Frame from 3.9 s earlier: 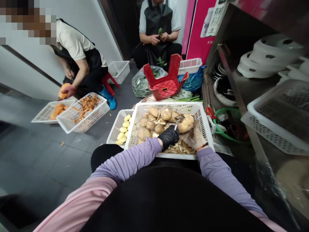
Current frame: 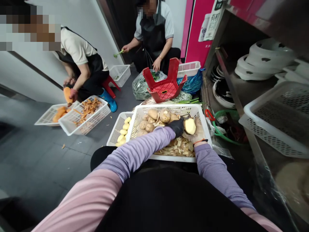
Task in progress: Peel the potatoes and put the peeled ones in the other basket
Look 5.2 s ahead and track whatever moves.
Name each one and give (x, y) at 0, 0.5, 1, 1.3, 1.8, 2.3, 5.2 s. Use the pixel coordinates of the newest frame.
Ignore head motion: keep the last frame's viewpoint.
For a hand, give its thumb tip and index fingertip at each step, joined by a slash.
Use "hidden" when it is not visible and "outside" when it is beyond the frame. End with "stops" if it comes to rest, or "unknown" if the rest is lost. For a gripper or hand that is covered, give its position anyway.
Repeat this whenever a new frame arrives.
metal vegetable peeler: (185, 118) (183, 122) (188, 138) (186, 119) (181, 122) (185, 134) (160, 135)
large oblong potato: (174, 118) (174, 118) (174, 118) (174, 118) (174, 118) (174, 118) (178, 129)
left hand: (183, 129)/(185, 121) (179, 137)/(181, 127) (182, 147)/(185, 132) (182, 129)/(184, 121) (176, 137)/(178, 125) (180, 149)/(182, 134) (152, 141)/(155, 139)
right hand: (196, 118)/(190, 118) (196, 118)/(190, 117) (200, 119)/(193, 118) (195, 119)/(188, 118) (195, 121)/(188, 118) (195, 121)/(190, 119) (177, 128)/(175, 127)

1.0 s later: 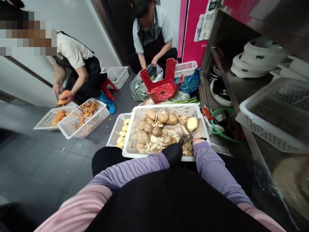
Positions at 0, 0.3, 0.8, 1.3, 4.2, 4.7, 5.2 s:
metal vegetable peeler: (187, 138) (185, 119) (180, 122) (184, 133) (159, 135) (170, 133) (164, 121)
large oblong potato: (172, 119) (172, 119) (172, 119) (172, 119) (173, 128) (176, 136) (174, 133)
left hand: (181, 146)/(183, 132) (181, 128)/(182, 120) (175, 137)/(177, 125) (179, 149)/(181, 133) (151, 141)/(154, 139) (165, 122)/(166, 122) (164, 115)/(164, 116)
right hand: (198, 119)/(191, 118) (193, 118)/(186, 118) (194, 121)/(187, 118) (194, 120)/(189, 118) (176, 128)/(173, 127) (174, 142)/(172, 131) (173, 142)/(172, 128)

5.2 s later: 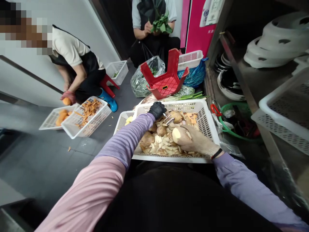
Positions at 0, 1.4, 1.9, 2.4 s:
metal vegetable peeler: (168, 120) (180, 124) (182, 117) (173, 105)
large oblong potato: (181, 135) (187, 131) (194, 128) (198, 127)
left hand: (168, 113)/(167, 114) (178, 109)/(176, 111) (170, 109)/(172, 109) (166, 116)/(168, 113)
right hand: (179, 144)/(177, 128) (182, 140)/(182, 121) (190, 132)/(188, 119) (208, 127)/(197, 120)

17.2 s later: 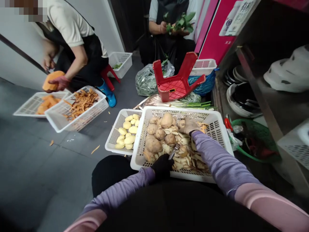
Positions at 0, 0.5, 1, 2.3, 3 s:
metal vegetable peeler: (175, 150) (179, 143) (191, 143) (195, 129) (191, 133)
round brown potato: (182, 124) (212, 153) (221, 157) (222, 148) (218, 152)
left hand: (174, 160)/(172, 163) (174, 150)/(171, 151) (191, 128)/(189, 128) (186, 118)/(190, 119) (188, 119)/(190, 121)
right hand: (181, 131)/(185, 119) (223, 144)/(200, 138) (204, 158)/(202, 136) (204, 157)/(202, 134) (205, 160)/(201, 136)

